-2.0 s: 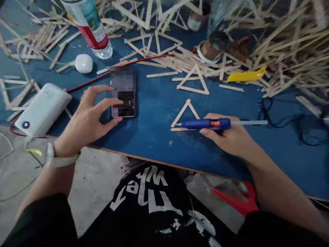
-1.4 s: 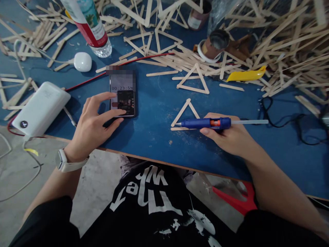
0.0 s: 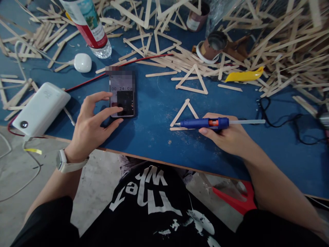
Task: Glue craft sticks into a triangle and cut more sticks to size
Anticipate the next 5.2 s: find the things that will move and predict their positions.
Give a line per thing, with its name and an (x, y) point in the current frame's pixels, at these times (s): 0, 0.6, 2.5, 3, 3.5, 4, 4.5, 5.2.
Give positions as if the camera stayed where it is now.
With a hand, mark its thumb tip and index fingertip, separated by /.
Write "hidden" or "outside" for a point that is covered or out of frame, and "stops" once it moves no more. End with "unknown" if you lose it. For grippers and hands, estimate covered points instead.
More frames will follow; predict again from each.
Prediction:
blue hot glue gun: (205, 124) (208, 125) hidden (213, 123) (221, 125) (213, 124) (212, 124) (210, 124)
left hand: (119, 117)/(126, 111) (172, 103)/(184, 104) unknown

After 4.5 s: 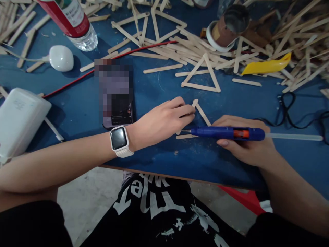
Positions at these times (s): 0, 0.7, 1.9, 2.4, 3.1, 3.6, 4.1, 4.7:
blue hot glue gun: (229, 134) (227, 134) (223, 137) (224, 135) (225, 135) (223, 136) (223, 135) (224, 134)
right hand: (207, 142)/(211, 136) (205, 140)/(213, 139) (203, 142)/(222, 142) (204, 141)/(222, 142) (205, 141)/(225, 142) (204, 143)/(223, 143) (203, 141)/(225, 143) (206, 139)/(225, 142)

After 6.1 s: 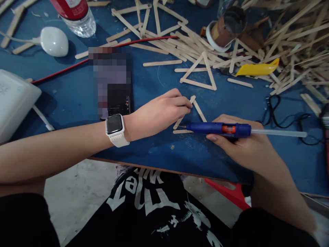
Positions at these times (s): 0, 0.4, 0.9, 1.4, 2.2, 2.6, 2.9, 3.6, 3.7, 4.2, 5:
blue hot glue gun: (219, 129) (235, 129) (267, 108) (273, 115) stops
right hand: (201, 133)/(215, 137) (210, 133)/(217, 130) (245, 113)/(251, 113) (247, 130)/(272, 129) (186, 133)/(181, 131) (188, 132)/(183, 129) (188, 128)/(183, 126) (187, 126)/(184, 124) (187, 126)/(183, 124) (186, 127)/(184, 125) (185, 128)/(182, 125)

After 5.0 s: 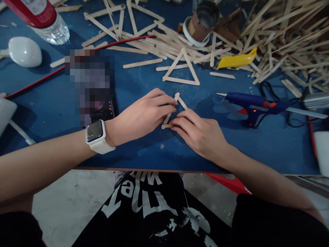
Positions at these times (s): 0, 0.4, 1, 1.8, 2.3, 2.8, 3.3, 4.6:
left hand: (167, 111)/(175, 115) (166, 112)/(175, 116) (164, 120)/(175, 116) (165, 119)/(179, 114) (161, 117)/(178, 112) (161, 119)/(180, 110) (163, 120)/(182, 112) (164, 118)/(180, 109)
right hand: (173, 126)/(170, 123) (173, 126)/(169, 123) (183, 129)/(180, 120) (193, 124)/(189, 124) (188, 123)/(183, 125) stops

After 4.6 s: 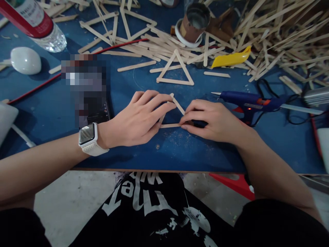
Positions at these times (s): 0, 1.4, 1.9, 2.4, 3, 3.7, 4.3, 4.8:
blue hot glue gun: (250, 103) (250, 103) (250, 103) (250, 103) (248, 102) (233, 113) (227, 117) (223, 119)
craft stick triangle: (172, 115) (172, 115) (166, 120) (160, 132) (161, 132) stops
left hand: (158, 119)/(174, 109) (158, 120)/(180, 113) (174, 131)/(171, 113) (163, 116)/(170, 115) (168, 121)/(167, 125) (170, 129)/(176, 114) (172, 131)/(178, 114) (175, 131)/(176, 113)
right hand: (181, 124)/(179, 125) (181, 123)/(179, 126) (179, 118)/(181, 118) (172, 121)/(173, 121) (235, 115)/(248, 107) (220, 123)/(211, 119) (218, 128)/(211, 126) (221, 126)/(207, 125)

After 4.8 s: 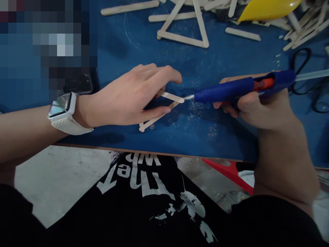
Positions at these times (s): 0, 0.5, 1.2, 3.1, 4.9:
left hand: (174, 106)/(179, 85) (174, 107)/(178, 85) (173, 104)/(179, 85) (166, 105)/(179, 86) (170, 96)/(167, 103)
right hand: (240, 98)/(216, 102) (231, 98)/(215, 106) (229, 98)/(220, 103) (226, 99)/(227, 108) (237, 99)/(214, 102)

